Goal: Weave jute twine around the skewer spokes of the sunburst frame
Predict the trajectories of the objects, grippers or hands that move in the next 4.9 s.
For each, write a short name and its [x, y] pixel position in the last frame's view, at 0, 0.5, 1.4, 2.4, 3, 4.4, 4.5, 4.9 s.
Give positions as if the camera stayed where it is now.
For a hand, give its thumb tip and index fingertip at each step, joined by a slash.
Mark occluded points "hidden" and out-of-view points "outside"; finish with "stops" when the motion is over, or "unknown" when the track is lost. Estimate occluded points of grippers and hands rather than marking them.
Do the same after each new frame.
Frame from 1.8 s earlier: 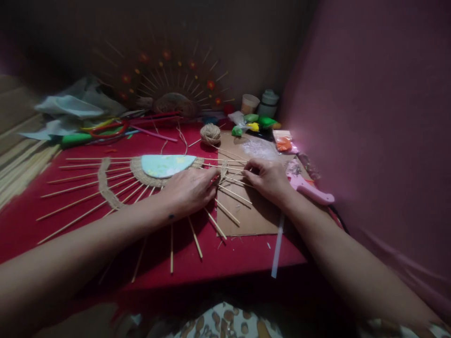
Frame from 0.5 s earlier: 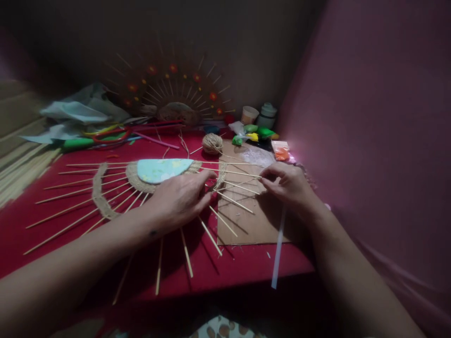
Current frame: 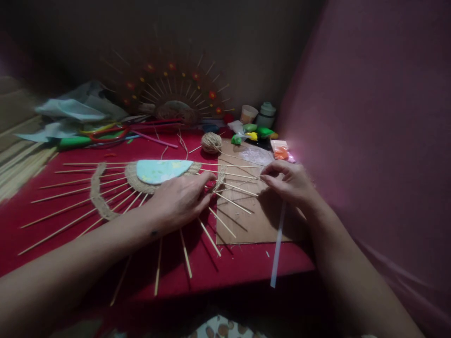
skewer sunburst frame with pale blue half-circle center: [161, 187] [165, 191] [164, 195] [160, 198] [154, 191] [136, 219] [136, 221] [142, 210]
ball of jute twine: [211, 143] [211, 143] [211, 143] [211, 143] [211, 143] [208, 164] [202, 159] [226, 131]
strand of jute twine: [258, 177] [243, 169] [245, 171] [242, 186] [241, 176] [231, 177] [231, 170] [240, 133]
left hand: [212, 193]/[213, 182] [217, 203]/[220, 186] [233, 194]/[227, 181] [224, 197]/[233, 182] [219, 180]/[226, 164] [216, 224]/[218, 222] [215, 227]/[216, 229] [216, 214]/[217, 213]
right hand: [263, 176]/[263, 179] [243, 171]/[247, 175] [251, 168]/[246, 169] [248, 189]/[244, 192] [254, 188]/[239, 181] [222, 141]/[215, 155] [220, 138]/[211, 152] [232, 12]/[221, 33]

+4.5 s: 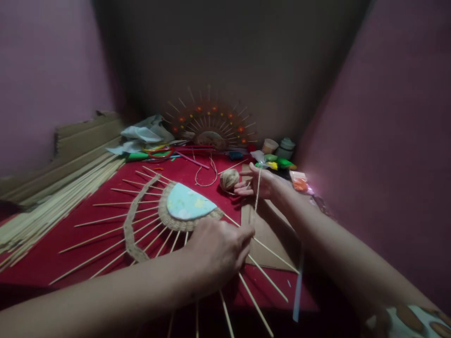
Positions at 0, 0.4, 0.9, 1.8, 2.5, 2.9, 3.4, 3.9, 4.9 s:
skewer sunburst frame with pale blue half-circle center: [183, 223] [186, 216] [184, 211] [192, 198] [197, 199] [195, 193] [195, 191] stops
ball of jute twine: [230, 180] [251, 159] stops
strand of jute twine: [257, 192] [269, 164] [264, 185] [251, 198] [253, 198] [251, 195] [256, 196] [253, 202] [247, 202]
left hand: [244, 241]/[243, 244] [245, 229]/[244, 230] [246, 219]/[244, 219] [242, 202]/[246, 187] [253, 186]/[249, 186] [256, 184]/[248, 190] [250, 182]/[249, 185] [249, 180]/[249, 183] [247, 179]/[247, 182]
right hand: [249, 165]/[239, 175] [270, 85]/[260, 94] unknown

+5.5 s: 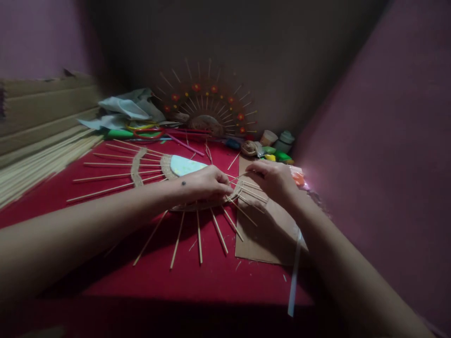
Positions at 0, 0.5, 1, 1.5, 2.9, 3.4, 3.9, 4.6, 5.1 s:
strand of jute twine: [241, 178] [268, 174] [240, 179] [229, 178] [226, 191] [226, 191] stops
left hand: [234, 195]/[224, 201] [225, 200]/[215, 206] [220, 176]/[215, 188] [217, 174]/[215, 184] [216, 216]/[207, 219] [217, 214]/[207, 219] stops
right hand: [247, 173]/[247, 176] [274, 165]/[273, 167] [257, 179]/[247, 179] [246, 181]/[240, 183] [238, 201]/[233, 199] [236, 208]/[229, 206] [237, 197]/[233, 199] [232, 202]/[226, 203] [226, 211]/[221, 215]

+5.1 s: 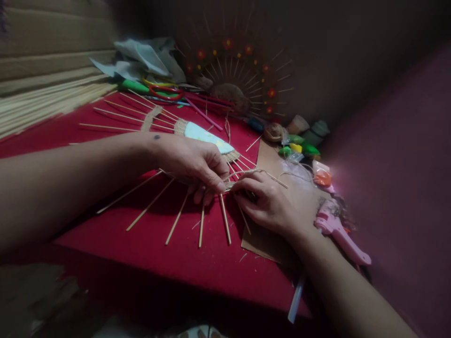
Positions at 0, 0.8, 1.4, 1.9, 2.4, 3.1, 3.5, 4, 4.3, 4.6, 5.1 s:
strand of jute twine: [240, 174] [244, 181] [260, 232] [255, 280] [210, 183] [198, 184] [194, 185] [189, 185] [190, 195] [189, 215] [183, 208]
left hand: [228, 192]/[215, 201] [226, 208]/[212, 213] [243, 242]/[243, 247] [232, 288]/[241, 278] [179, 181]/[178, 188] [175, 178]/[173, 182] [174, 179]/[173, 186] [172, 186]/[168, 194] [178, 208]/[171, 217] [175, 236]/[182, 241] [168, 211]/[171, 217]
right hand: [238, 194]/[232, 197] [237, 197]/[230, 193] [237, 195]/[232, 198] [242, 195]/[234, 197] [244, 196]/[233, 191] [241, 196]/[227, 192] [228, 192]/[216, 195] [215, 192]/[198, 198] [214, 197]/[199, 199] [209, 202]/[198, 202] [207, 208]/[204, 210]

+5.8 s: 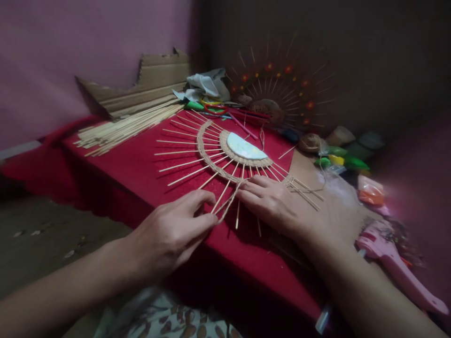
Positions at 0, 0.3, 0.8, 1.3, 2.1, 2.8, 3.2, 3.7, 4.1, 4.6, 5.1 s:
skewer sunburst frame with pale blue half-circle center: [242, 162] [242, 162] [241, 161] [236, 158] [230, 156] [227, 151] [233, 155] [236, 159] stops
strand of jute twine: [225, 210] [215, 202] [215, 173] [212, 172] [200, 160] [194, 162] [190, 164] [181, 167] [181, 180] [194, 157] [194, 158]
left hand: [208, 226]/[218, 228] [194, 216]/[204, 219] [208, 159]/[203, 164] [200, 160]/[201, 165] [190, 153]/[193, 160] [185, 158]/[186, 165] [183, 157]/[183, 162] [167, 161]/[166, 164] [156, 187]/[158, 191] [183, 146]/[183, 152] [184, 149]/[185, 153]
right hand: [242, 198]/[240, 204] [242, 198]/[239, 203] [242, 197]/[239, 203] [246, 196]/[233, 193] [222, 179]/[213, 175] [209, 168]/[203, 167] [203, 170]/[203, 170] [207, 169]/[205, 173] [209, 169]/[205, 172] [208, 163]/[201, 162] [209, 169]/[201, 167]

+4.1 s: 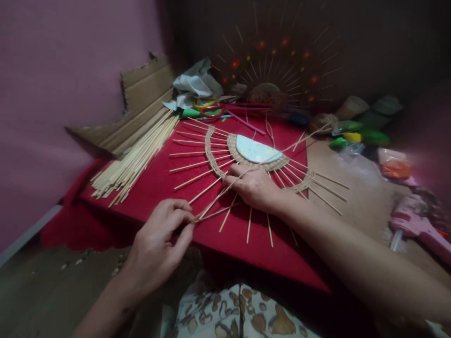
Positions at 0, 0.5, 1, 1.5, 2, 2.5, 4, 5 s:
strand of jute twine: [211, 207] [212, 176] [211, 175] [203, 165] [203, 164] [204, 167] [189, 169] [188, 183]
left hand: [191, 222]/[194, 225] [199, 169]/[200, 173] [200, 169]/[200, 172] [187, 156]/[188, 156] [186, 158]/[187, 160] [187, 159]/[190, 161] [168, 167]/[169, 166] [163, 191]/[166, 193]
right hand: [230, 183]/[225, 186] [231, 181]/[223, 180] [232, 185]/[223, 184] [233, 186]/[223, 186] [232, 186]/[222, 184] [228, 174]/[222, 177] [216, 176]/[214, 181] [210, 172]/[210, 173]

